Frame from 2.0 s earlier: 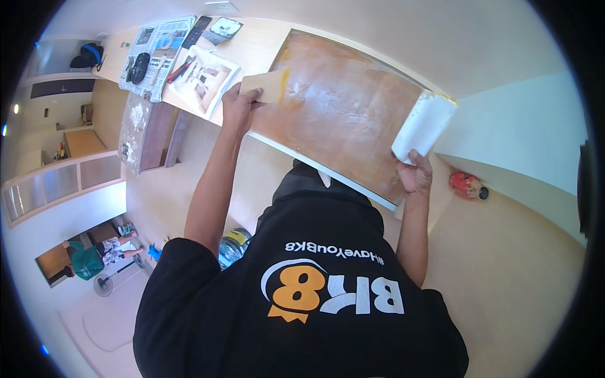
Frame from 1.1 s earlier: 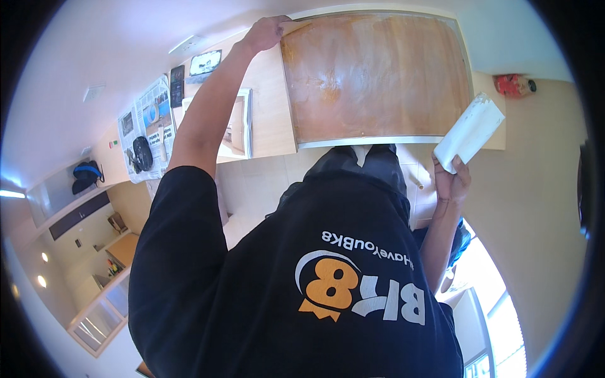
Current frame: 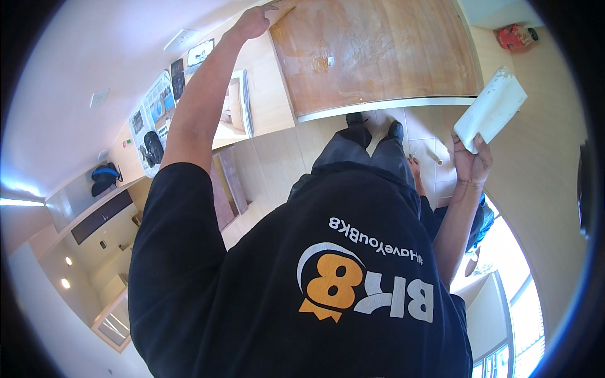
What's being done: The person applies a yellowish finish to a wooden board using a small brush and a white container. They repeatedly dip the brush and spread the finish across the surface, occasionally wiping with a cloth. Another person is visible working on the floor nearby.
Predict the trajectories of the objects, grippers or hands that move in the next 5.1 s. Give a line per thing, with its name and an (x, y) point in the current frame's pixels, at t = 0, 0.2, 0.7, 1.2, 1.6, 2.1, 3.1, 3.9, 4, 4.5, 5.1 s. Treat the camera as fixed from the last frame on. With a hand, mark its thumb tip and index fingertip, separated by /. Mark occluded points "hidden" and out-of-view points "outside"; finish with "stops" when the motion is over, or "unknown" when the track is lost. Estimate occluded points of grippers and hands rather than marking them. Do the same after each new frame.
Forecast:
tan flat spreader card: (281, 11) (279, 17) (281, 29) (282, 40) (285, 50) (285, 62) (261, 32) (276, 8) (283, 8) stops
white plastic container: (490, 110) (491, 108) (492, 101) (492, 99) (491, 97) (488, 97) (486, 98) (486, 99) (485, 101) stops
left hand: (261, 19)/(275, 5) (265, 21)/(276, 9) (267, 34)/(279, 22) (269, 45)/(279, 33) (272, 58)/(282, 46) (273, 70)/(282, 57) (255, 39)/(257, 37) (271, 23)/(276, 9) (278, 27)/(281, 12) (284, 24)/(285, 9) (277, 22)/(283, 7)
right hand: (479, 137)/(478, 115) (481, 135)/(478, 112) (484, 129)/(481, 106) (483, 127)/(481, 103) (482, 126)/(480, 101) (481, 126)/(477, 102) (478, 126)/(474, 105) (472, 126)/(474, 102) (469, 129)/(475, 106) (475, 134)/(477, 113) (475, 132)/(475, 109)

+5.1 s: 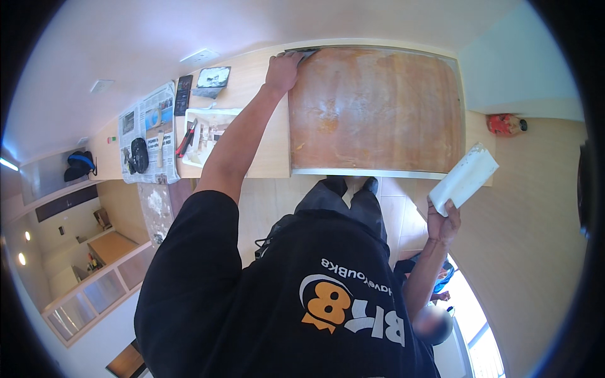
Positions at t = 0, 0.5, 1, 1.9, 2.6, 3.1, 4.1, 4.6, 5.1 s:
tan flat spreader card: (304, 55) (304, 74) (288, 63) (301, 67) (285, 80) (288, 75) (334, 67) (350, 67) (365, 64)
white plastic container: (463, 180) (465, 174) (462, 140) (474, 125) (474, 122) (475, 120) (475, 125) (477, 129) (479, 135)
left hand: (293, 68)/(303, 55) (302, 83)/(311, 68) (288, 69)/(280, 66) (297, 65)/(296, 56) (280, 82)/(273, 80) (283, 76)/(278, 72) (327, 65)/(322, 61) (345, 65)/(339, 58) (358, 60)/(354, 54)
right hand: (449, 203)/(452, 182) (449, 198)/(453, 178) (452, 170)/(452, 144) (475, 152)/(463, 132) (475, 151)/(464, 129) (476, 147)/(465, 129) (475, 152)/(465, 132) (476, 157)/(467, 136) (477, 162)/(467, 140)

